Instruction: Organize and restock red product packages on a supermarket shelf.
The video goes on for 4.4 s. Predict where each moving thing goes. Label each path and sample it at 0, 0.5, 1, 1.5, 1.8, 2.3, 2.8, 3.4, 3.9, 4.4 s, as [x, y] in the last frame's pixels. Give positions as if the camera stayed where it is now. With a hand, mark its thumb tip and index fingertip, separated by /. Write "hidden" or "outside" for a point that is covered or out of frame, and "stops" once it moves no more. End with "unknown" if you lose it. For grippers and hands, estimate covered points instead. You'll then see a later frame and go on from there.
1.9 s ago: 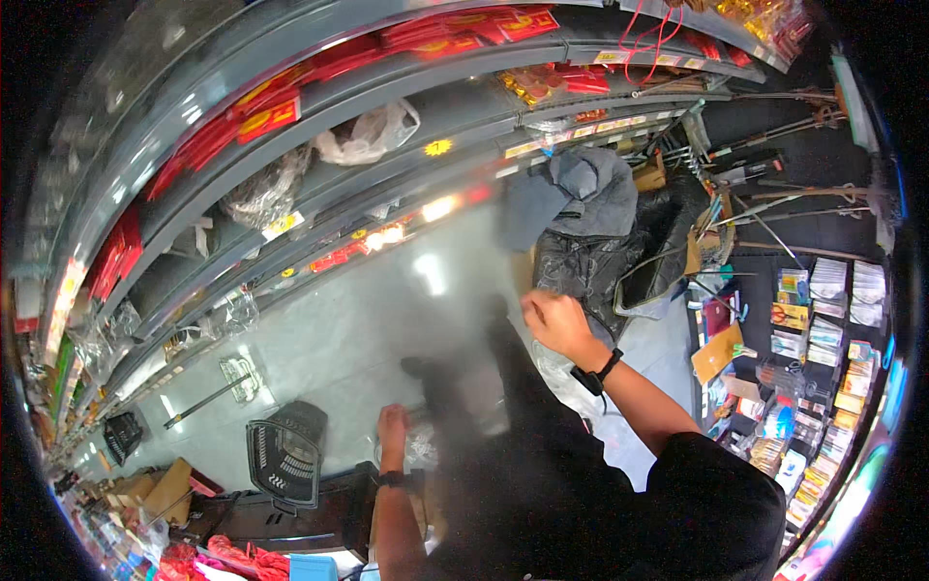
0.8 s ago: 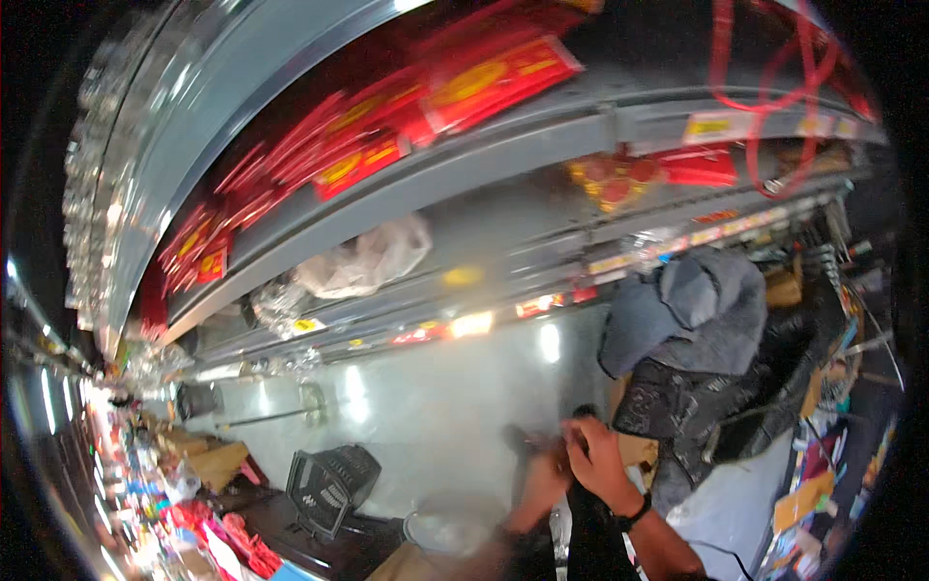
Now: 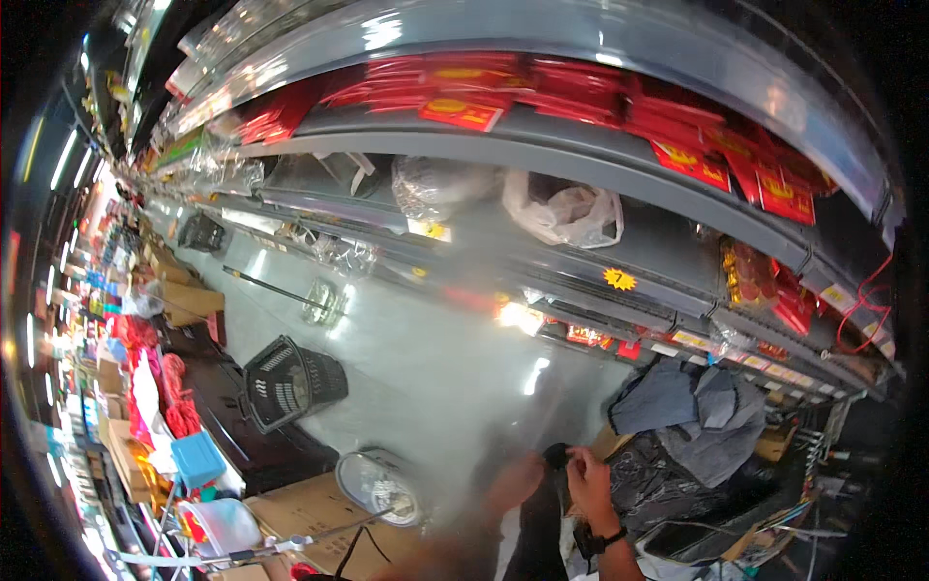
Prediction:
stack of plain red envelope packs: [279, 115] [279, 115] [279, 126] [288, 128] [289, 136] [268, 120] [256, 134] stops
left hand: [540, 466]/[540, 466] [454, 331]/[459, 320] [259, 138]/[236, 137] [243, 124]/[243, 122] [245, 126]/[248, 124] [253, 126]/[236, 115] [329, 106]/[324, 88] [359, 109]/[361, 94] [320, 116]/[319, 110] [332, 111]/[331, 103]
right hand: [574, 458]/[574, 451] [461, 286]/[454, 268] [284, 115]/[307, 84] [289, 110]/[312, 86] [283, 117]/[302, 114] [258, 119]/[278, 88] [342, 103]/[357, 89] [348, 84]/[372, 85] [304, 112]/[330, 106] [327, 107]/[338, 105]

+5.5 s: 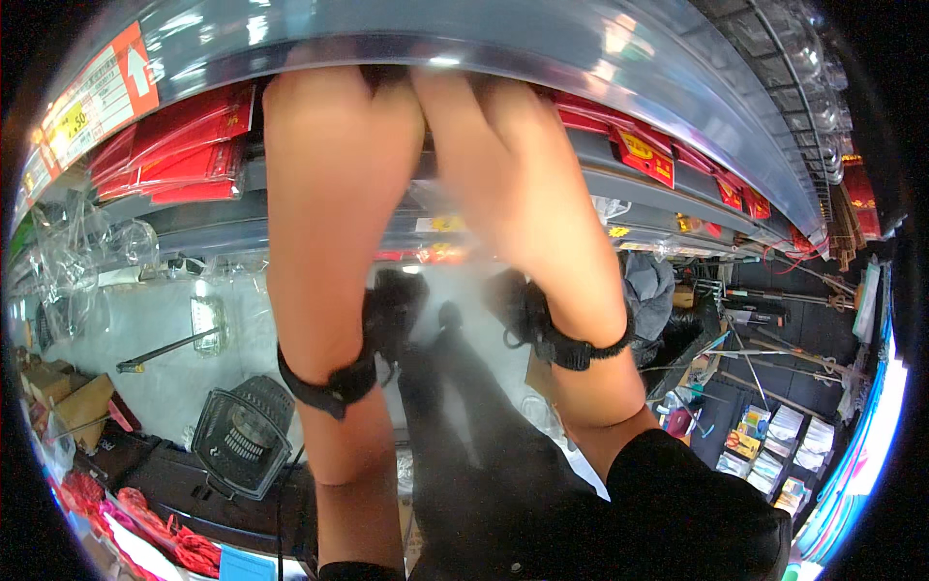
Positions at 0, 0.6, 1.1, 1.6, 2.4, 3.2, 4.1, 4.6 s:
bunch of red envelope packs with yellow headers: [627, 145] [627, 145] [650, 150] [596, 129] [571, 132] [557, 230] [546, 288] [605, 333]
left hand: [385, 73]/[370, 54] [360, 175]/[303, 86] [511, 126]/[502, 72] [536, 28]/[515, 7] [551, 51]/[506, 35] [514, 204]/[514, 183] [530, 316]/[543, 273] [581, 398]/[577, 285]
right hand: [432, 93]/[424, 66] [401, 152]/[395, 72] [617, 130]/[643, 98] [592, 62]/[599, 48] [582, 77]/[581, 61] [639, 239]/[634, 199] [576, 332]/[620, 239] [565, 442]/[628, 306]

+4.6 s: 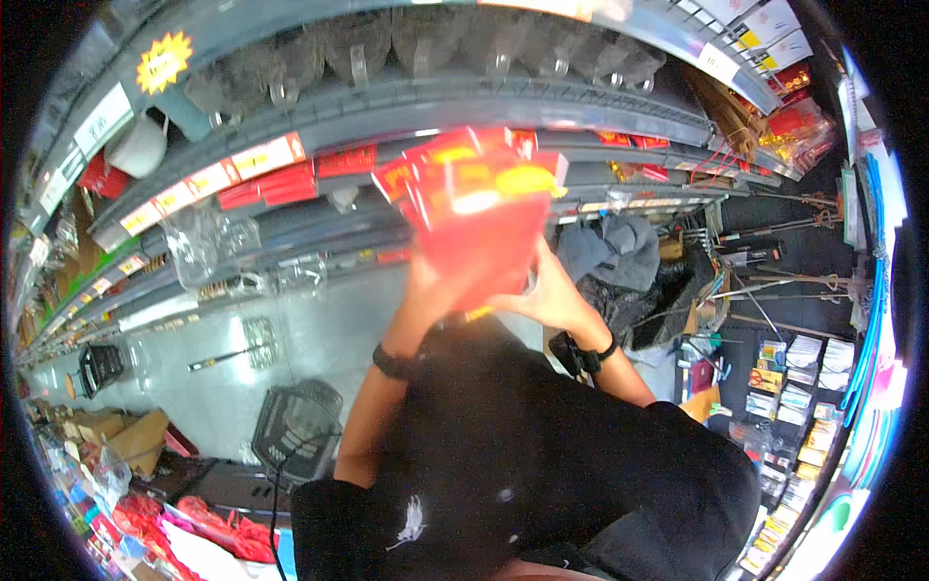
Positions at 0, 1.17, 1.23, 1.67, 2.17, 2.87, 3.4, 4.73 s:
bunch of red envelope packs with yellow headers: [473, 215] [529, 170] [478, 114] [424, 181] [375, 204] [382, 212] [431, 201] [336, 166]
left hand: [481, 256]/[463, 202] [491, 95]/[445, 25] [486, 148]/[451, 83] [401, 201]/[441, 172] [365, 246]/[372, 206] [360, 235]/[390, 197] [428, 192]/[433, 178] [367, 185]/[316, 172]
right hand: [488, 291]/[501, 209] [503, 92]/outside [489, 154]/[529, 32] [444, 243]/[441, 148] [492, 184]/[449, 180] [410, 274]/[439, 182] [460, 228]/[456, 195] [355, 137]/[353, 141]

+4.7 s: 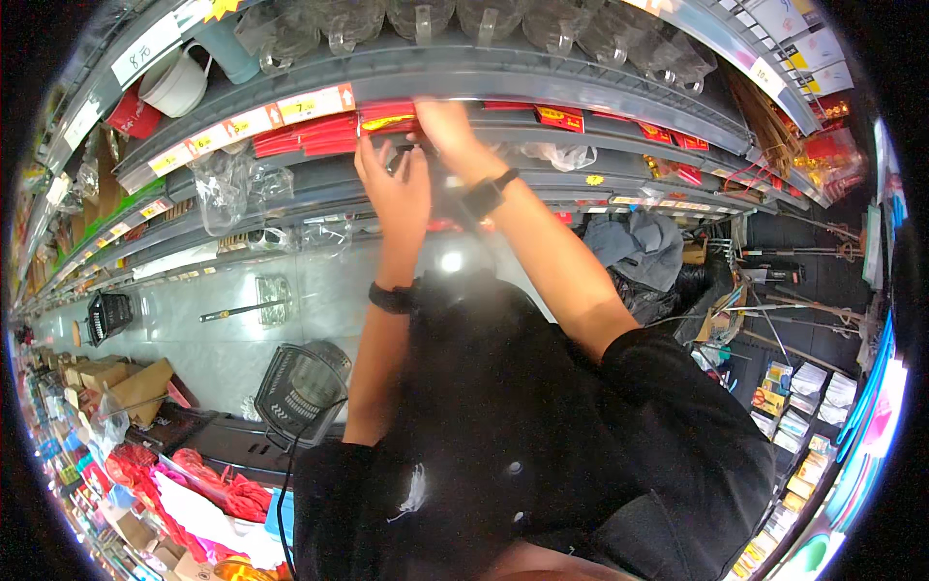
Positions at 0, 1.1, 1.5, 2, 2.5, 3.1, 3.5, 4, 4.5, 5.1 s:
bunch of gold-printed red envelope packs: [557, 118] [557, 118] [546, 114] [560, 115] [635, 122] [645, 128] [672, 152] [670, 159] [676, 173] [664, 181]
left hand: [417, 142]/[367, 124] [506, 124]/[496, 95] [490, 83]/[468, 67] [501, 73]/[486, 64] [564, 81]/[547, 68] [550, 68]/[535, 53] [616, 119]/[611, 93] [632, 143]/[634, 117] [611, 152]/[606, 133] [604, 153]/[606, 148]
right hand: [410, 95]/[406, 100] [564, 110]/[571, 110] [556, 106]/[567, 87] [623, 86]/[632, 79] [675, 130]/[677, 128] [694, 114]/[698, 112] [673, 147]/[678, 144] [660, 151]/[651, 146] [667, 175]/[664, 170] [667, 213]/[659, 198]

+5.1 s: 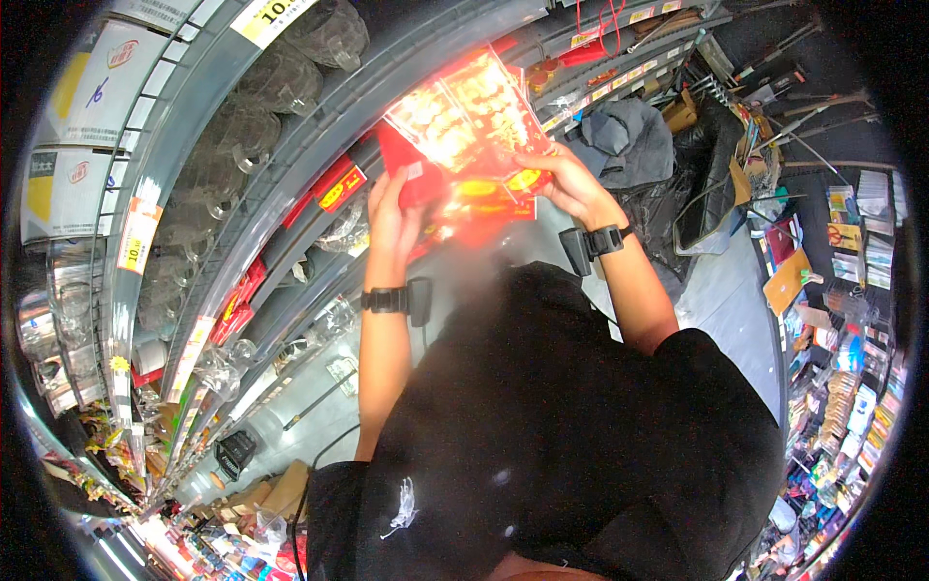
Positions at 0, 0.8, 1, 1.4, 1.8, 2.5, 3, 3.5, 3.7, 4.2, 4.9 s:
bunch of gold-printed red envelope packs: [464, 142] [436, 213] [442, 247] [386, 313] [356, 371] [366, 383] [355, 369] [328, 392] [317, 402] [328, 380] [302, 251]
left hand: [402, 165]/[409, 150] [373, 287]/[400, 242] [390, 305]/[406, 280] [389, 321]/[352, 306] [355, 365]/[354, 332] [366, 376]/[360, 345] [396, 351]/[363, 332] [340, 389]/[322, 370] [354, 383]/[312, 384] [358, 352]/[328, 345] [287, 248]/[295, 239]
right hand: [522, 153]/[509, 139] [521, 217]/[510, 206] [514, 242]/[506, 235] [451, 323]/[439, 309] [419, 391]/[403, 364] [377, 356]/[345, 323] [364, 363]/[355, 319] [400, 331]/[392, 307] [373, 322]/[351, 335] [366, 340]/[368, 324] [305, 214]/[311, 209]

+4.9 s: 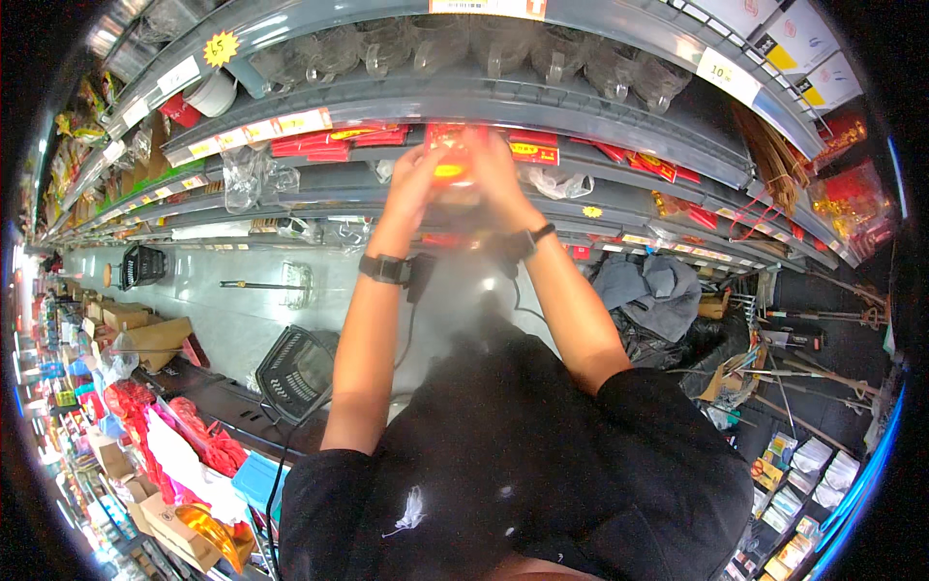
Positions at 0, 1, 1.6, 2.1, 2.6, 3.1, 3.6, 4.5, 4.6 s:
bunch of gold-printed red envelope packs: [453, 157] [441, 137] stops
bunch of red double-happiness envelope packs: [646, 163] [646, 163] [627, 161] [607, 161] [601, 166] [605, 179] [607, 189] [595, 215] [595, 216]
left hand: [441, 143]/[444, 143] [424, 149]/[432, 149] [565, 129]/[551, 113] [532, 121]/[517, 113] [558, 123]/[544, 112] [579, 126]/[570, 110] [591, 144]/[575, 122] [540, 217]/[536, 185] [539, 222]/[536, 190]
right hand: [464, 135]/[463, 135] [509, 140]/[536, 132] [651, 145]/[668, 139] [638, 133]/[649, 125] [623, 121]/[628, 110] [637, 157]/[644, 144] [645, 179]/[644, 167] [631, 232]/[629, 208] [627, 234]/[626, 209]

